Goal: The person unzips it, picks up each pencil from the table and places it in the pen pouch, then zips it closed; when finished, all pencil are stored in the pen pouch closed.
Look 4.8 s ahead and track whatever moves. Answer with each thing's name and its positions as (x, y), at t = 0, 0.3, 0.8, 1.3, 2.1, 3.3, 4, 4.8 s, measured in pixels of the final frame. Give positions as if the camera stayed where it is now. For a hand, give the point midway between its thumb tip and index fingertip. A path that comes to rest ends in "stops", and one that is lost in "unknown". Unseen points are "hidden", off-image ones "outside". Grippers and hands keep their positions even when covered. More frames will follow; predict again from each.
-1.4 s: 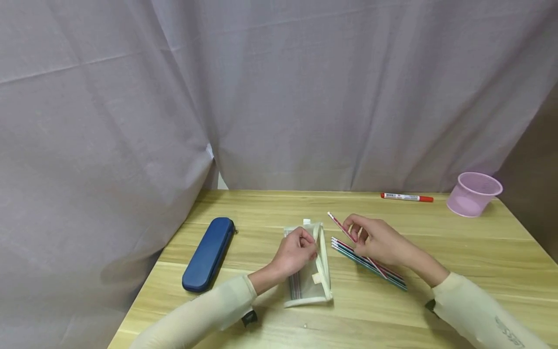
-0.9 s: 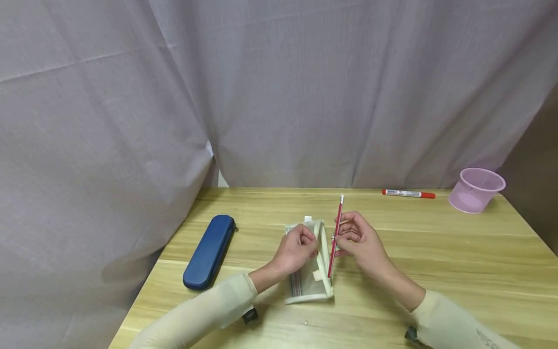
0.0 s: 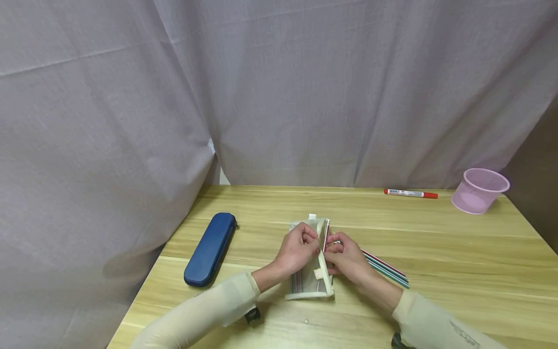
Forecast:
red pencil: (373, 258) (373, 258) (373, 258) (373, 258) (371, 255) (344, 232) (330, 242) hidden
right hand: (332, 248) (330, 248) (346, 231) (367, 228) (368, 244) (350, 221) (338, 238) (331, 242)

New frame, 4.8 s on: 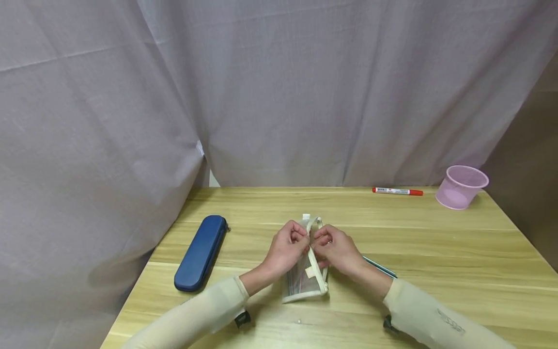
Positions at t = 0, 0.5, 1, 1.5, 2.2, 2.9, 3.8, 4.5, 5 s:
teal pencil: (371, 262) (371, 262) (371, 262) (371, 262) (361, 251) (361, 245) (320, 246) (311, 237) hidden
right hand: (322, 241) (348, 228) (355, 235) (357, 243) (359, 244) (357, 236) (329, 237) (321, 240) (345, 224)

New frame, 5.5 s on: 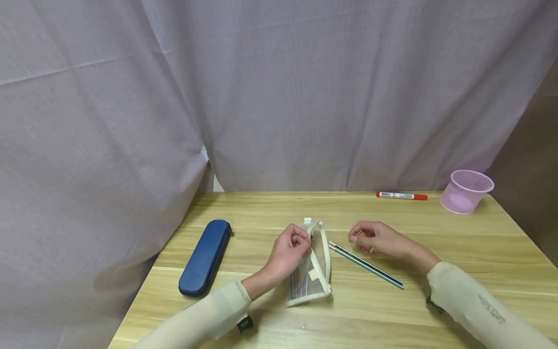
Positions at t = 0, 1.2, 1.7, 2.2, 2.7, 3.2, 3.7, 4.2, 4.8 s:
black pencil: (366, 264) (368, 258) (367, 259) (365, 257) (337, 239) (331, 235) (319, 252) (315, 240) hidden
right hand: (359, 238) (360, 248) (361, 248) (358, 243) (344, 223) (346, 221) (329, 238) (324, 243) (325, 243)

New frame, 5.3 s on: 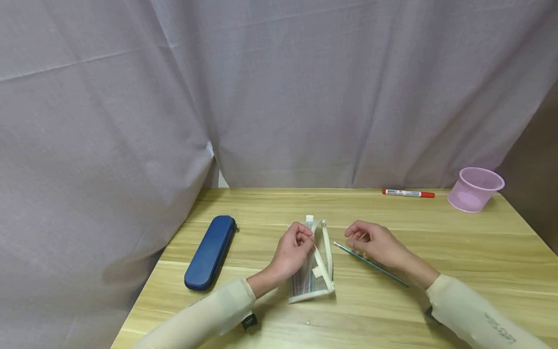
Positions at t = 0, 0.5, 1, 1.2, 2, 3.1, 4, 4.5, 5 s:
teal pencil: (371, 264) (375, 264) (376, 263) (376, 263) (357, 247) (332, 245) (325, 239) hidden hidden
right hand: (356, 239) (363, 253) (365, 252) (365, 252) (351, 227) (335, 239) (330, 241) (339, 242) (346, 275)

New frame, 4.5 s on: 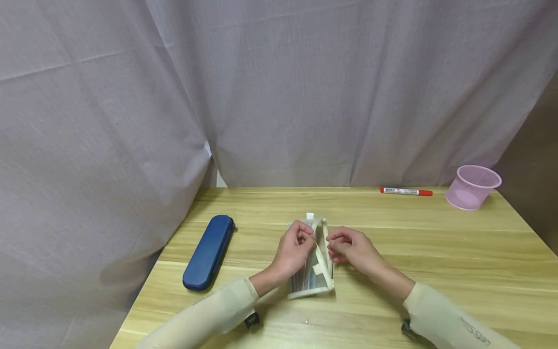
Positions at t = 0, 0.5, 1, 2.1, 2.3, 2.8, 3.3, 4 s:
translucent mesh pen pouch: (310, 259) (311, 257) (310, 256) (306, 253) (307, 252) (306, 252) (306, 250) (331, 239)
left hand: (323, 234) (323, 233) (324, 231) (335, 282) (335, 282) (331, 280) (326, 279) (315, 262)
right hand: (337, 241) (344, 274) (342, 279) (340, 287) (340, 288) (340, 284) (343, 269) (385, 235)

